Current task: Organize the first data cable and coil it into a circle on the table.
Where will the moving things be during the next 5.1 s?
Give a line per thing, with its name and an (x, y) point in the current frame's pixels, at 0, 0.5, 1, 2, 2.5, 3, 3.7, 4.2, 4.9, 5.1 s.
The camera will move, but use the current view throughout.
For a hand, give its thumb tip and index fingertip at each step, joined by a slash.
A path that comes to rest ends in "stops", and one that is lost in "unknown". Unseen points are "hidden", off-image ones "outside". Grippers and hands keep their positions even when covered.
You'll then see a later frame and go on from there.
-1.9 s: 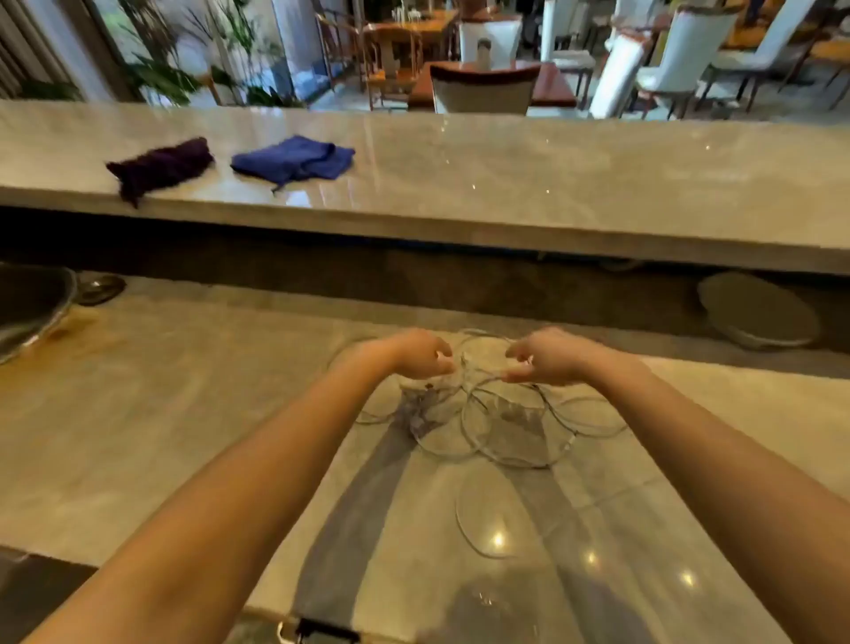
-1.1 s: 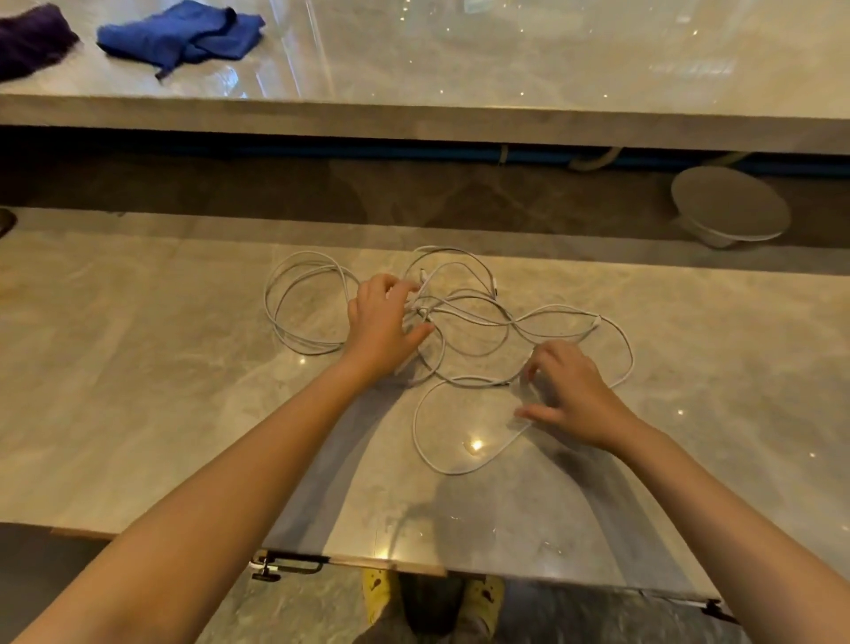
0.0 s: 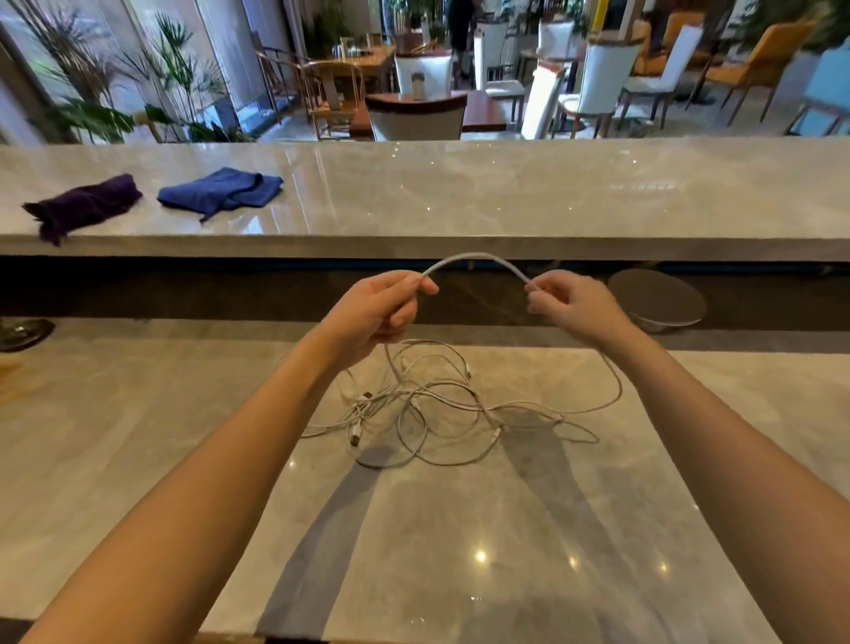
white USB data cable: (491, 259) (453, 250) (436, 313) (410, 301) (423, 304) (427, 306) (389, 258) (423, 277) (395, 299) (397, 300)
left hand: (416, 279)/(438, 294) (375, 239)/(404, 247) (435, 292)/(454, 298) (414, 272)/(430, 288) (403, 257)/(410, 277) (403, 267)/(409, 284) (344, 232)/(345, 241) (396, 231)/(406, 243) (404, 271)/(419, 300) (402, 276)/(423, 292)
right hand: (529, 292)/(525, 289) (488, 272)/(479, 301) (432, 321)/(435, 325) (409, 339)/(415, 342) (439, 265)/(422, 300) (439, 274)/(426, 298) (547, 274)/(525, 287) (450, 251)/(431, 246) (410, 270)/(420, 259) (418, 266)/(419, 260)

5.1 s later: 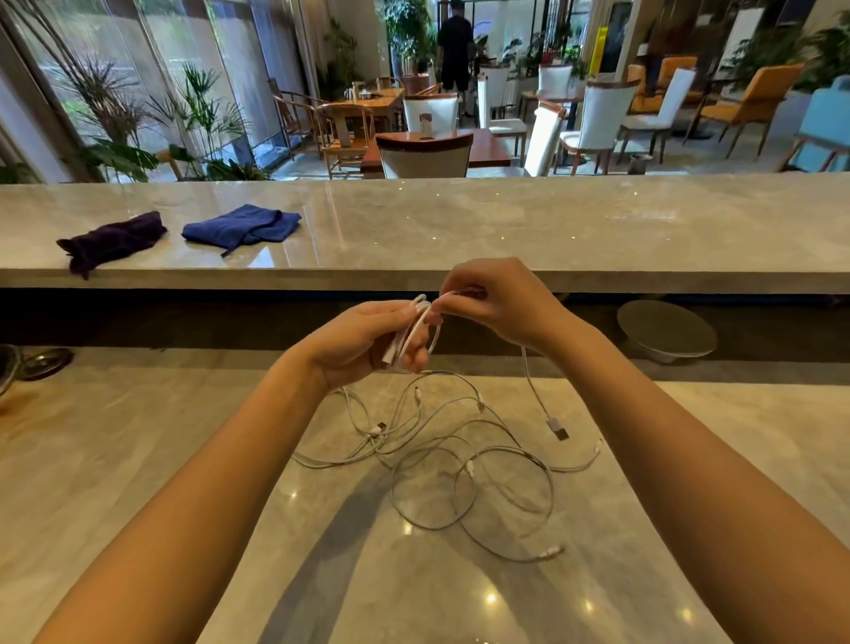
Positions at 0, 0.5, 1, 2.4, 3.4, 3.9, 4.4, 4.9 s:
white USB data cable: (416, 335) (431, 331) (439, 337) (433, 354) (442, 336) (434, 345) (429, 343) (431, 351)
left hand: (420, 311)/(441, 327) (417, 292)/(422, 307) (418, 313)/(435, 325) (410, 321)/(429, 346) (414, 308)/(439, 328) (400, 311)/(415, 329) (404, 320)/(417, 338) (406, 329)/(422, 346)
right hand: (436, 302)/(436, 296) (435, 317)/(425, 324) (447, 301)/(446, 326) (437, 306)/(437, 329) (459, 286)/(457, 317) (475, 336)/(463, 338) (454, 331)/(433, 340) (443, 348)/(432, 341)

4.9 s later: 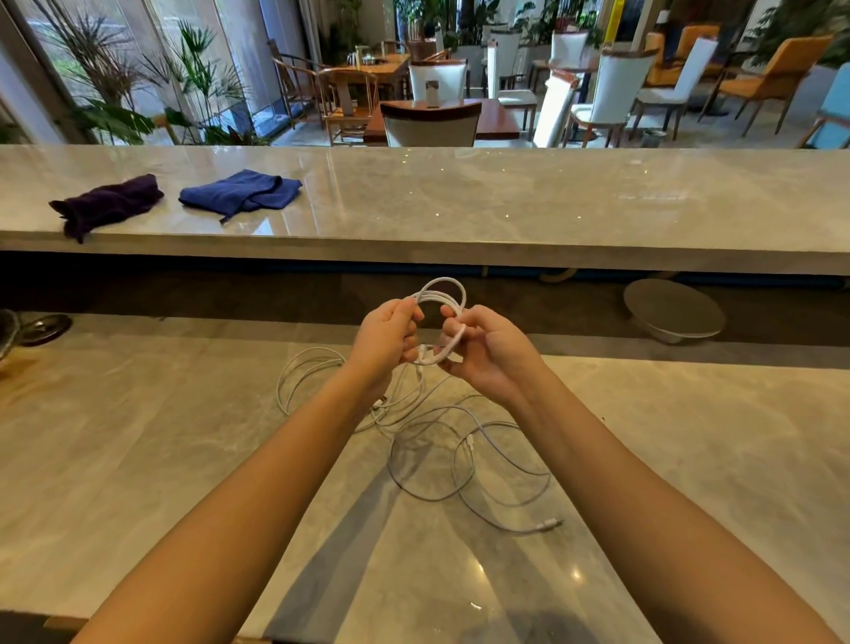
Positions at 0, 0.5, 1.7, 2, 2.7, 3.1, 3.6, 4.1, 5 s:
white USB data cable: (436, 323) (405, 303) (437, 320) (451, 323) (454, 321) (464, 322) (465, 329) (473, 349) (574, 431)
left hand: (410, 300)/(426, 318) (373, 274)/(389, 289) (417, 306)/(432, 312) (420, 301)/(443, 305) (407, 289)/(435, 293) (416, 295)/(452, 316) (444, 297)/(459, 325) (481, 295)/(496, 348) (586, 423)/(600, 422)
right hand: (448, 320)/(436, 312) (462, 330)/(449, 350) (464, 317)/(449, 314) (475, 326)/(465, 321) (484, 309)/(469, 300) (495, 295)/(477, 299) (487, 293)/(473, 298) (480, 311)/(469, 315) (616, 421)/(615, 410)

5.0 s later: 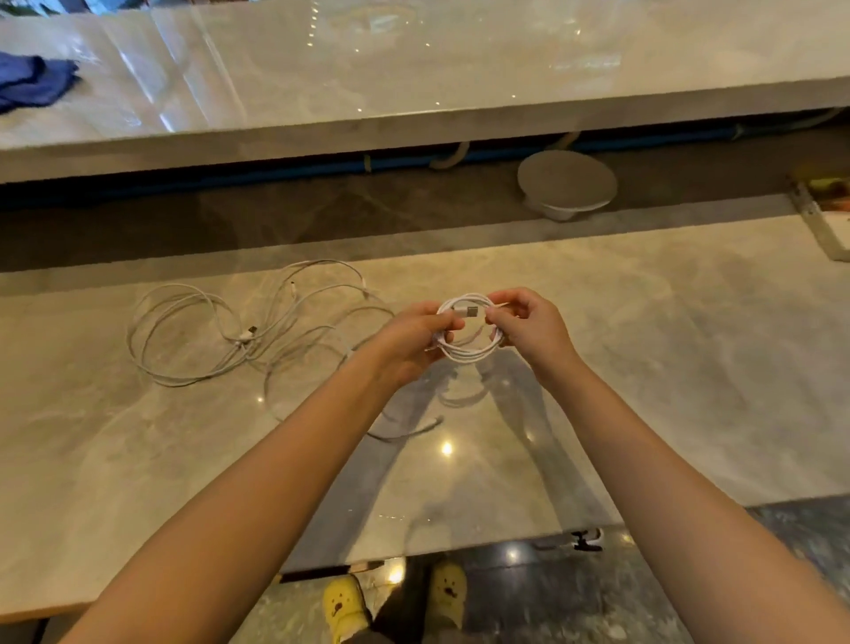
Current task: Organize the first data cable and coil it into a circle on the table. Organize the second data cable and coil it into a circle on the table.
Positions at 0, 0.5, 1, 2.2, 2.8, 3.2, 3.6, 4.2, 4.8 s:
white USB data cable: (467, 328) (537, 376) (526, 380) stops
light grey data cable: (332, 372) (332, 372) (363, 376) (277, 263) (242, 288) (267, 275) (286, 156) (262, 224) (264, 204)
left hand: (455, 320)/(465, 318) (517, 368)/(509, 358) (411, 381)/(409, 373) (269, 291)/(293, 301) (264, 238)/(275, 261) (243, 221)/(265, 241) (159, 218)/(184, 239) (278, 215)/(296, 228) (192, 147)/(192, 182)
right hand: (487, 313)/(486, 302) (557, 361)/(554, 358) (450, 360)/(441, 343) (326, 209)/(313, 220) (242, 217)/(240, 199) (257, 243)/(226, 208) (334, 160)/(317, 182) (225, 237)/(239, 226) (279, 160)/(276, 199)

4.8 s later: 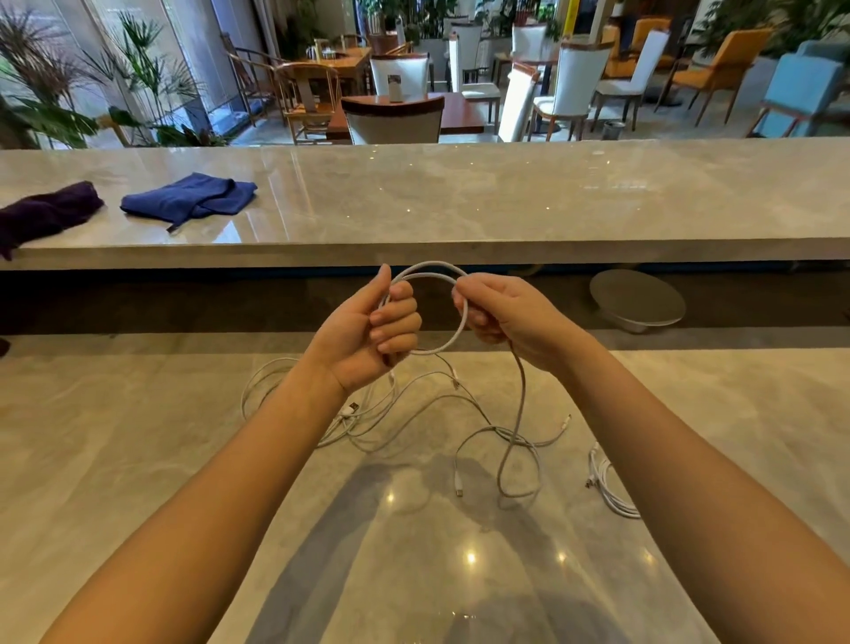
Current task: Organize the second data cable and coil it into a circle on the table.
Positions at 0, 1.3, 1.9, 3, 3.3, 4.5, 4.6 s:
light grey data cable: (438, 312) (430, 332) (414, 300) (453, 332) (443, 315) (426, 314) (430, 317)
left hand: (393, 267)/(401, 296) (410, 290)/(422, 320) (375, 263)/(383, 275) (416, 317)/(434, 328) (406, 297)/(425, 306) (385, 294)/(405, 300) (389, 295)/(410, 305)
right hand: (456, 281)/(454, 310) (451, 282)/(439, 277) (470, 339)/(483, 352) (445, 348)/(440, 338) (445, 344)/(441, 332) (430, 331)/(426, 317) (442, 328)/(436, 313)

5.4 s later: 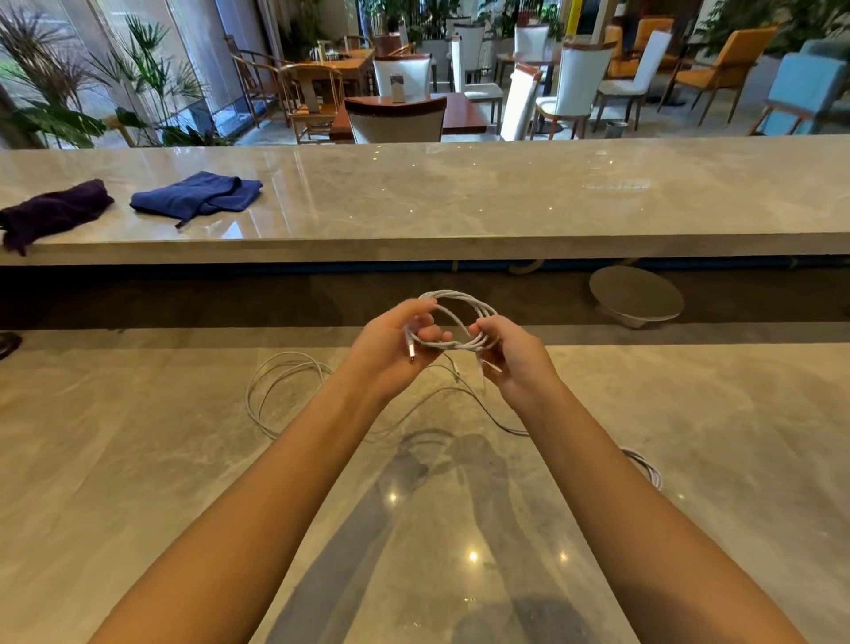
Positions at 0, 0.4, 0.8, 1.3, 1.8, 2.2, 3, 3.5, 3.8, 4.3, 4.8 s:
light grey data cable: (452, 321) (457, 329) (440, 331) (450, 337) (448, 337) (429, 335) (442, 334) (450, 335) (449, 325) (446, 316) (468, 301)
left hand: (437, 306)/(442, 305) (420, 310)/(432, 314) (386, 315)/(400, 318) (437, 315)/(450, 330) (435, 318)/(446, 328) (412, 311)/(426, 323) (432, 301)/(441, 321) (427, 300)/(445, 316) (422, 296)/(439, 311) (422, 285)/(435, 298) (446, 281)/(457, 292)
right hand: (474, 328)/(467, 332) (484, 311)/(481, 336) (470, 317)/(470, 356) (466, 305)/(458, 300) (463, 312)/(450, 324) (455, 319)/(482, 360) (465, 286)/(447, 309) (480, 310)/(474, 307) (467, 314)/(453, 322) (460, 312)/(450, 315) (479, 286)/(470, 290)

